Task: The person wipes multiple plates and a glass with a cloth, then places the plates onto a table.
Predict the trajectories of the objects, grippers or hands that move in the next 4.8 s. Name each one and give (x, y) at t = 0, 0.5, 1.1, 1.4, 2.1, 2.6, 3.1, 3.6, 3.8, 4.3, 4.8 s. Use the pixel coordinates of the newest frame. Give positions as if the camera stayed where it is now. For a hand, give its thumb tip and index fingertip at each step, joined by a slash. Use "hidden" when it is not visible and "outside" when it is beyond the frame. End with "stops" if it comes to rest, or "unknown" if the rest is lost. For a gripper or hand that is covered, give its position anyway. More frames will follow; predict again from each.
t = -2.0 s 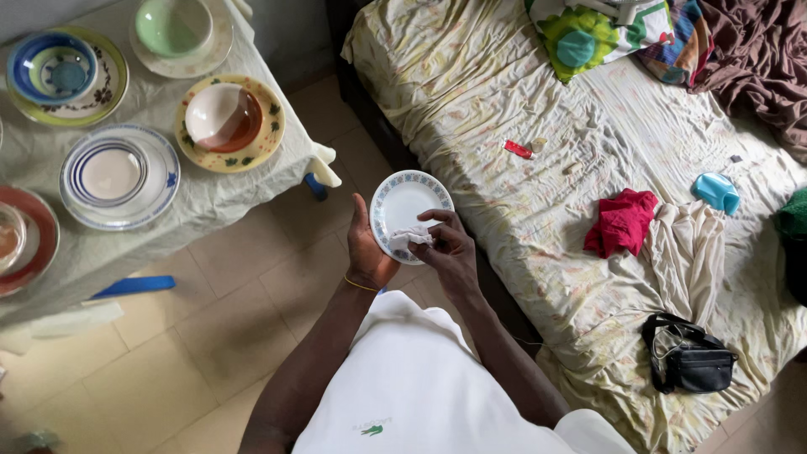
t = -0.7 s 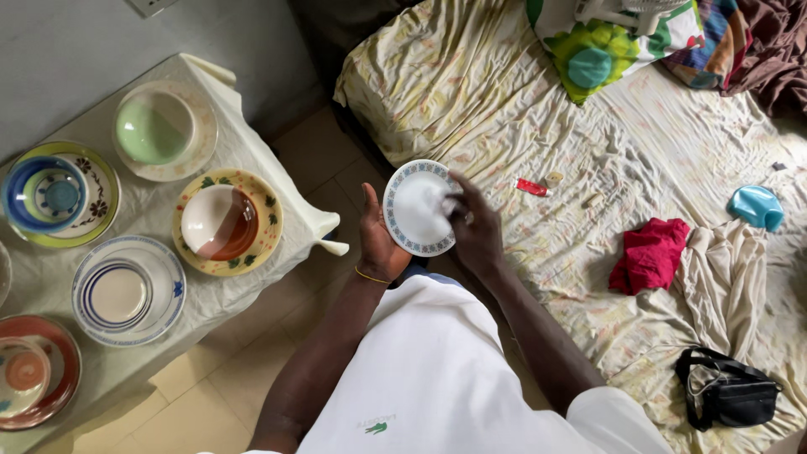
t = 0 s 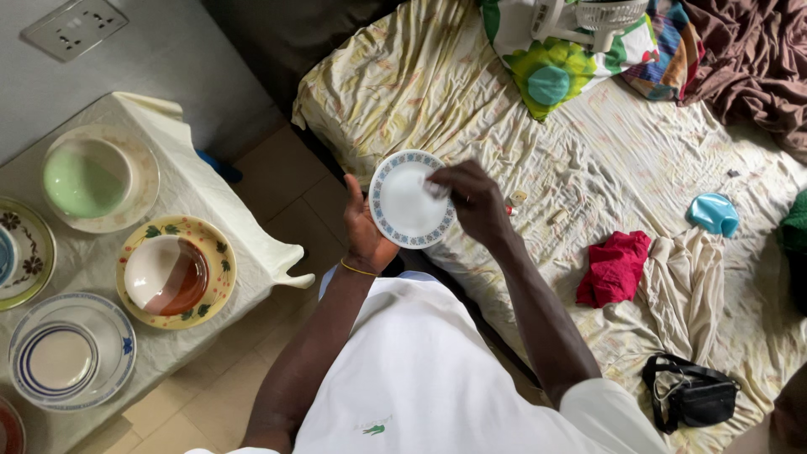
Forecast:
small white plate with blue patterned rim: (412, 199) (380, 163) (367, 165) (345, 171) (328, 183) (333, 200) (345, 235) (294, 284) (229, 317) (60, 392) outside
small white wiping cloth: (436, 188) (398, 192) (363, 138) (330, 226) (302, 236) (352, 199) (359, 255) (268, 323) (256, 377) (100, 404) (86, 424)
left hand: (346, 178)/(403, 169) (331, 141)/(369, 134) (318, 126)/(366, 133) (290, 120)/(351, 140) (281, 139)/(332, 155) (299, 165)/(339, 174) (298, 212)/(341, 210) (240, 280)/(286, 269) (165, 324)/(204, 292) outside/(33, 367) outside
right hand: (445, 199)/(422, 191) (405, 204)/(392, 182) (378, 154)/(365, 125) (351, 227)/(322, 214) (304, 244)/(288, 229) (367, 205)/(349, 189) (368, 267)/(354, 248) (294, 326)/(264, 315) (266, 383)/(250, 375) (112, 392)/(106, 380) (70, 402)/(74, 396)

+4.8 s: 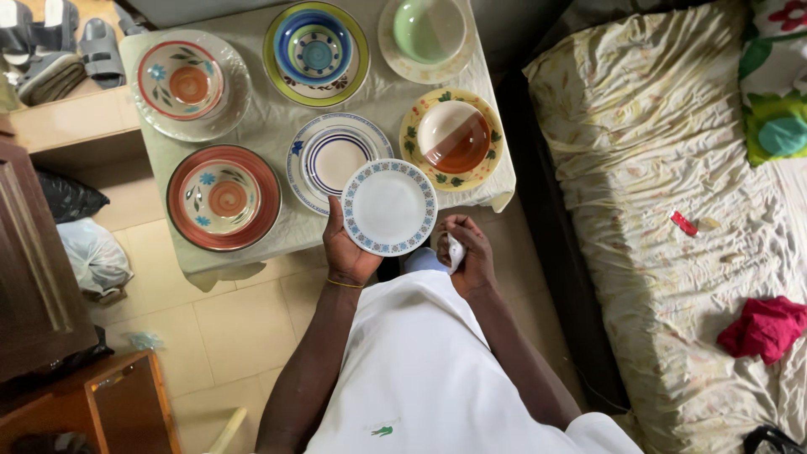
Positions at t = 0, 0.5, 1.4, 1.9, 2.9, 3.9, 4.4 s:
small white plate with blue patterned rim: (390, 207) (369, 189) (322, 149) (255, 145) (221, 131) (228, 105) (225, 98)
small white wiping cloth: (454, 251) (415, 215) (356, 150) (307, 147) (232, 142) (237, 126) (232, 122)
left hand: (330, 198)/(367, 181) (305, 178)/(336, 164) (264, 149)/(261, 133) (173, 138)/(174, 123) (156, 123)/(149, 114) (169, 108)/(159, 99) (164, 100)/(161, 103)
right hand: (454, 227)/(451, 225) (405, 190)/(402, 184) (343, 127)/(341, 114) (254, 128)/(257, 112) (218, 125)/(225, 116) (228, 109)/(237, 101) (223, 105)/(234, 99)

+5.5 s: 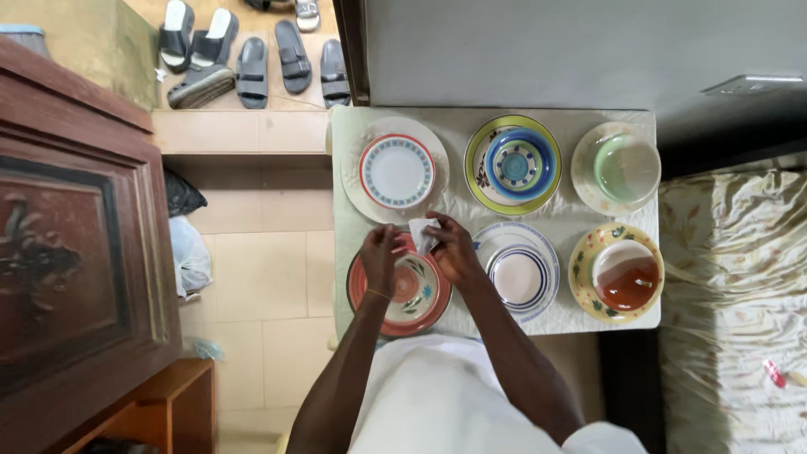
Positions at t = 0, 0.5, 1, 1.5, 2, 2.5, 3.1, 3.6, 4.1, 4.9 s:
small white wiping cloth: (424, 235) (453, 285) (533, 365) (539, 444) outside outside outside outside outside outside
left hand: (390, 226)/(393, 228) (442, 286)/(438, 279) (526, 375)/(516, 357) (528, 442)/(519, 429) outside outside outside outside outside outside
right hand: (429, 226)/(428, 213) (470, 274)/(465, 262) (539, 363)/(528, 347) outside/(534, 434) outside outside outside outside outside outside

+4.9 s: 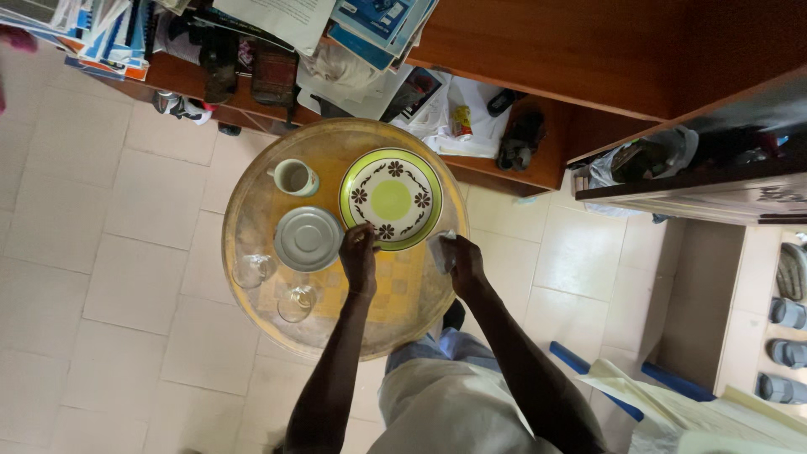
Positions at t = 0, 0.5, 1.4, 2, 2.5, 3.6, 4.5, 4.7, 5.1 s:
small white wiping cloth: (443, 250) (419, 221) (463, 228) (606, 385) outside outside (527, 436) (585, 420) (540, 441)
green-rimmed plate with brown flowers: (391, 199) (389, 188) (417, 202) (529, 331) (633, 421) (625, 433) (551, 388) (545, 384) (551, 390)
left hand: (370, 230)/(370, 226) (356, 167)/(345, 152) (370, 203)/(369, 182) (488, 346)/(510, 333) (620, 445)/(646, 429) outside (510, 397)/(544, 394) (502, 397)/(537, 387) (512, 400)/(542, 392)
right hand: (457, 259)/(447, 239) (427, 210)/(430, 219) (474, 218)/(472, 204) (626, 384)/(625, 354) outside outside (536, 444)/(542, 438) (593, 426)/(609, 425) (547, 452)/(554, 451)

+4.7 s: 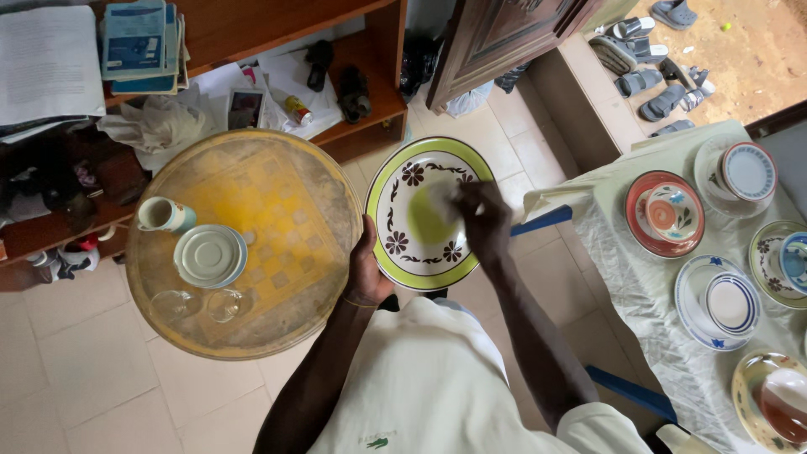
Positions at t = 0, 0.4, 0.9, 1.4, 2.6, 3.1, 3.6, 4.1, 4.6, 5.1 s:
small white wiping cloth: (444, 199) (415, 232) (493, 161) (499, 216) (517, 220) (576, 184) (554, 184) (541, 170) (488, 160) (553, 134)
green-rimmed plate with brown flowers: (431, 214) (444, 217) (471, 213) (492, 185) (532, 168) (532, 168) (525, 170) (503, 166) (496, 165) (494, 163)
left hand: (365, 218)/(398, 203) (379, 219)/(410, 208) (406, 209)/(435, 200) (426, 190)/(450, 173) (474, 172)/(494, 160) (472, 173)/(493, 161) (469, 166)/(492, 160) (446, 162)/(472, 158) (440, 161)/(463, 156) (438, 161)/(459, 154)
right hand: (453, 200)/(458, 188) (429, 238)/(425, 228) (509, 173)/(498, 154) (515, 220)/(513, 212) (532, 225)/(531, 216) (588, 175)/(576, 163) (586, 179)/(566, 172) (544, 169)/(551, 160) (498, 190)/(487, 168) (556, 139)/(559, 122)

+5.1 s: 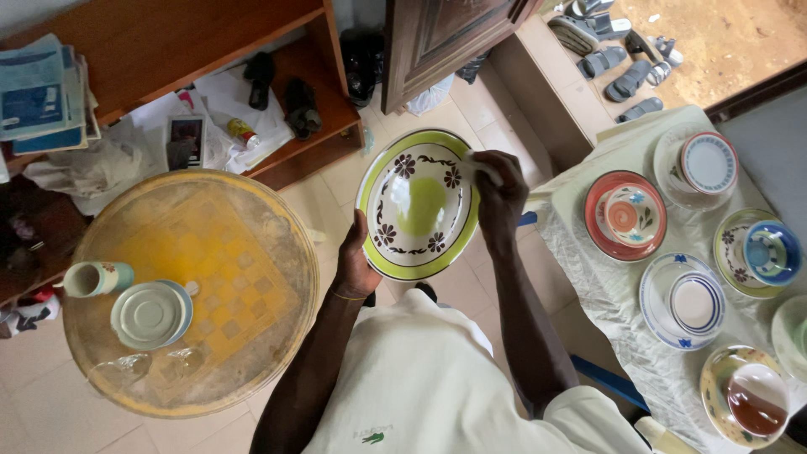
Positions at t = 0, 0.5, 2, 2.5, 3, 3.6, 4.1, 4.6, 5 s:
small white wiping cloth: (473, 169) (439, 181) (443, 243) (417, 263) (386, 301) (334, 368) (318, 374) (319, 299) (285, 253)
green-rimmed plate with brown flowers: (419, 204) (413, 204) (416, 218) (383, 254) (353, 306) (294, 365) (271, 374) (284, 321) (293, 276)
left hand: (357, 214)/(385, 196) (353, 219)/(380, 200) (354, 233)/(380, 211) (330, 295)/(351, 261) (304, 356)/(323, 316) (239, 416)/(268, 370) (215, 430)/(242, 381) (234, 373)/(259, 329) (248, 327)/(266, 290)
right hand: (478, 173)/(475, 157) (447, 188)/(436, 176) (449, 245)/(440, 225) (418, 260)/(409, 246) (388, 294)/(383, 289) (342, 363)/(326, 346) (317, 363)/(306, 356) (322, 296)/(311, 283) (299, 260)/(277, 252)

